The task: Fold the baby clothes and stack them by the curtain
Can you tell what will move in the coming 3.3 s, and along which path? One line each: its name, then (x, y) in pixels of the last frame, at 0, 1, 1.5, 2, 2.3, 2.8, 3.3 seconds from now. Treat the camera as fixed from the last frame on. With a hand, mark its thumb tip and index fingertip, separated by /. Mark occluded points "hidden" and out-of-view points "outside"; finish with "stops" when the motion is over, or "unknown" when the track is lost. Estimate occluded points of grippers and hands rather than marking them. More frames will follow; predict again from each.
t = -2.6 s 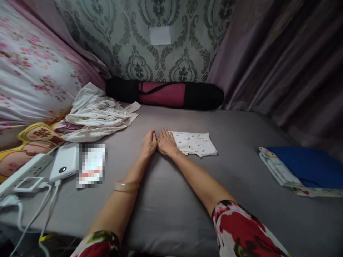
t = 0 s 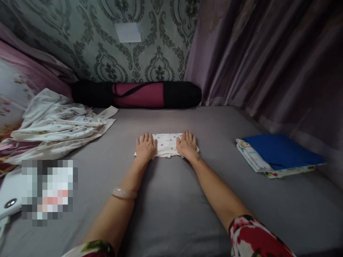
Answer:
folded white patterned baby garment: (167, 144) (168, 146) (169, 146) (180, 149) (226, 149) (292, 148) (309, 150)
left hand: (155, 141)/(151, 135) (149, 141)/(142, 137) (147, 143)/(143, 146) (163, 134)/(159, 133) (203, 132)/(197, 130) (262, 134)/(257, 133) (272, 143)/(266, 144)
right hand: (179, 138)/(185, 132) (187, 138)/(187, 135) (188, 141)/(188, 143) (195, 142)/(194, 143) (233, 140)/(231, 138) (304, 138)/(300, 134) (319, 138)/(314, 133)

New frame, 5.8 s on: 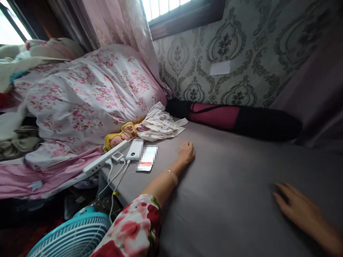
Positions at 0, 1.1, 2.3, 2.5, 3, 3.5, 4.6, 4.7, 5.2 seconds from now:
white baby shirt with hippo print: (163, 128) (160, 126) (200, 133) (218, 147) (221, 157) (237, 168) (236, 176) (238, 176) (240, 176)
left hand: (193, 148)/(192, 148) (150, 121)/(148, 118) (194, 115)/(195, 114) (224, 129)/(225, 128) (222, 143)/(227, 139) (230, 157)/(235, 155) (236, 164)/(240, 162) (239, 164)/(242, 166) (249, 164)/(242, 169)

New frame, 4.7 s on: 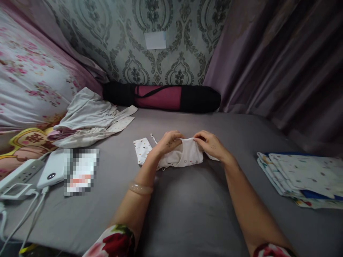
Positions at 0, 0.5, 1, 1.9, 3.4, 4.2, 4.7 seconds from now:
white baby shirt with hippo print: (181, 153) (181, 153) (188, 146) (188, 143) (193, 120) (188, 126) (190, 135)
left hand: (182, 141)/(185, 142) (188, 140)/(184, 146) (174, 148)/(172, 146) (169, 135)/(167, 136) (169, 101)/(164, 103) stops
right hand: (196, 139)/(193, 140) (192, 139)/(190, 141) (208, 129)/(206, 131) (212, 129)/(210, 130) (226, 103)/(223, 104) (221, 110)/(219, 111) (226, 107)/(223, 109)

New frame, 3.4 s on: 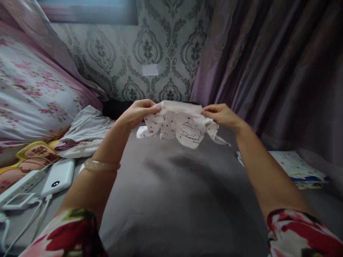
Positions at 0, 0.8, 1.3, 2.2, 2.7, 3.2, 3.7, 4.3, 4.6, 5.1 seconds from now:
white baby shirt with hippo print: (178, 123) (176, 129) (177, 134) (178, 145) (176, 177) (174, 161) (173, 152) stops
left hand: (162, 113)/(159, 115) (162, 112)/(159, 113) (161, 113)/(159, 115) (144, 120)/(144, 121) (157, 148)/(156, 151) (158, 140)/(157, 142) (159, 134)/(158, 135) (168, 143)/(165, 138) (179, 146)/(178, 143) (180, 154)/(181, 152)
right hand: (200, 113)/(200, 115) (199, 118)/(199, 119) (201, 116)/(201, 118) (211, 123)/(205, 123) (191, 149)/(190, 151) (187, 142)/(187, 143) (186, 135)/(186, 136) (181, 137)/(181, 135) (207, 140)/(208, 143) (208, 152)/(210, 152)

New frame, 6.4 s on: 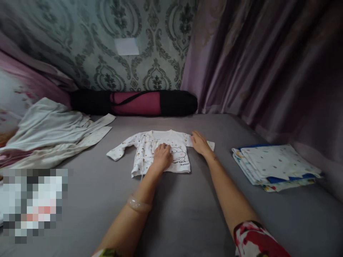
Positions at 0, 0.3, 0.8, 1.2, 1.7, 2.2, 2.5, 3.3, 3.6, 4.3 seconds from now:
left hand: (169, 154)/(171, 148) (166, 150)/(167, 145) (112, 146)/(111, 145) (116, 151)/(114, 152) (104, 141)/(105, 141) (104, 143)/(102, 142) (130, 142)/(132, 139) (116, 143)/(116, 138) (150, 164)/(152, 163) (152, 168)/(151, 169)
right hand: (194, 138)/(192, 134) (184, 142)/(184, 136) (196, 140)/(197, 135) (160, 131)/(156, 131) (136, 137)/(138, 133) (133, 141)/(137, 134) (134, 140)/(137, 133) (156, 139)/(153, 138) (158, 166)/(157, 161) (164, 152)/(163, 152)

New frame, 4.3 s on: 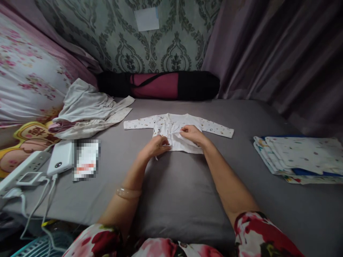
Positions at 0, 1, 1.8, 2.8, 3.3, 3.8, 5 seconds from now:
left hand: (169, 146)/(167, 147) (176, 149)/(175, 152) (155, 144)/(155, 147) (159, 149)/(158, 145) (168, 148)/(169, 149) (161, 139)/(164, 141) (180, 143)/(182, 141)
right hand: (181, 134)/(179, 134) (176, 141)/(175, 145) (173, 125)/(174, 123) (159, 122)/(163, 116) (173, 139)/(173, 137) (171, 146)/(170, 146) (199, 147)/(197, 143)

